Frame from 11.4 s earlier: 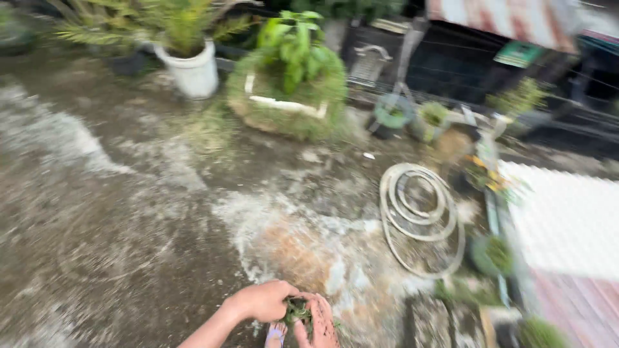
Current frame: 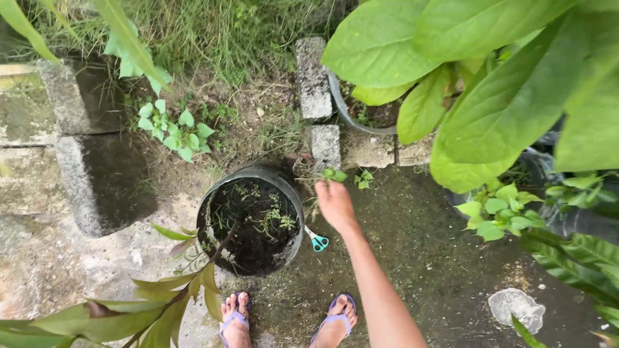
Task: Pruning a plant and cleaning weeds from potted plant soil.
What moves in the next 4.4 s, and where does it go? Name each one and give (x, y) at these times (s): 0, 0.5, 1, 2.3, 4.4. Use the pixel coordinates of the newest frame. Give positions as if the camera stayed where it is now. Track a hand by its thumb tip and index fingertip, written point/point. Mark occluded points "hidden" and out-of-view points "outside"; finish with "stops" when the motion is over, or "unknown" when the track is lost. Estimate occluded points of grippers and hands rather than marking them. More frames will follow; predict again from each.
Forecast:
bunch of long thin weed stems with green leaves: (327, 176) (365, 244) (441, 254) (426, 267) (393, 301)
small green leafy sprig: (364, 179) (364, 179) (364, 179) (364, 179) (394, 230)
right hand: (319, 185)/(317, 197) (355, 254)/(349, 260) (434, 266)/(425, 280) (422, 280)/(419, 274) (388, 303)/(379, 307)

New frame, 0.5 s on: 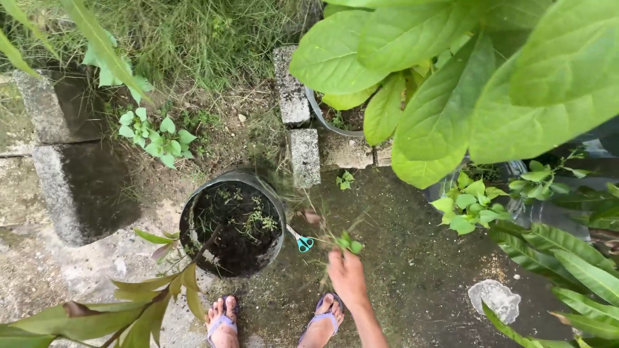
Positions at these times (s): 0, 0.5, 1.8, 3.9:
bunch of long thin weed stems with green leaves: (343, 243) (413, 249) (401, 263) (377, 298)
small green leafy sprig: (345, 180) (345, 180) (345, 180) (372, 229)
right hand: (334, 253)/(328, 259) (407, 261)/(399, 274) (397, 274)/(395, 269) (372, 301)/(364, 305)

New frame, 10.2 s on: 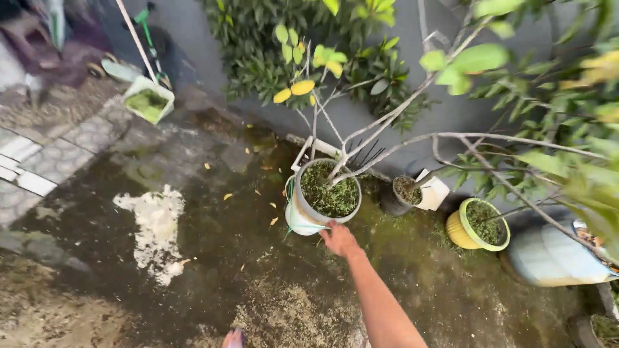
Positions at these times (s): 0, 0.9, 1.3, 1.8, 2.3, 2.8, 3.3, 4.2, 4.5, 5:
right hand: (324, 229)/(330, 224) (331, 202)/(330, 200) (325, 204)/(327, 195) (343, 204)/(343, 200) (348, 199)/(351, 198) (353, 202)/(353, 202) (334, 189)/(341, 185) (342, 194)/(342, 191) (340, 184)/(341, 182) (344, 183)/(353, 183)

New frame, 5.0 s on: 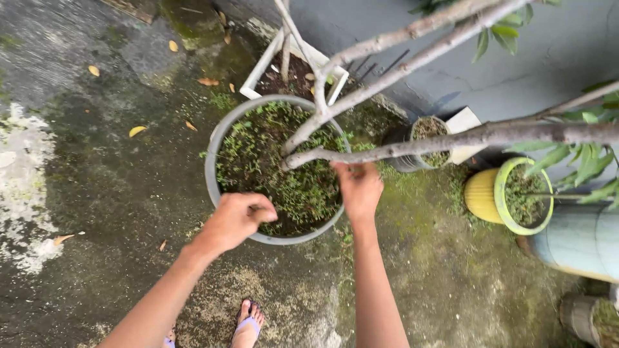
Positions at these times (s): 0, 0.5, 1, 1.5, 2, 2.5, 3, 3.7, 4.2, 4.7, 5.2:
left hand: (272, 217)/(276, 219) (264, 213)/(269, 209) (257, 176)/(260, 166) (274, 124)/(281, 96) (268, 120)/(274, 115) (249, 206)/(257, 188) (215, 231)/(223, 213) (213, 238)/(220, 217) (201, 242)/(206, 223) (209, 247)/(213, 228) (235, 192)/(230, 170)
right hand: (329, 166)/(348, 164) (333, 139)/(336, 136) (323, 149)/(321, 141) (313, 124)/(319, 118) (301, 203)/(301, 201) (261, 121)/(280, 116) (277, 116)/(279, 115) (250, 155)/(257, 150) (247, 171)/(250, 167) (232, 179)/(231, 174) (290, 215)/(297, 191)

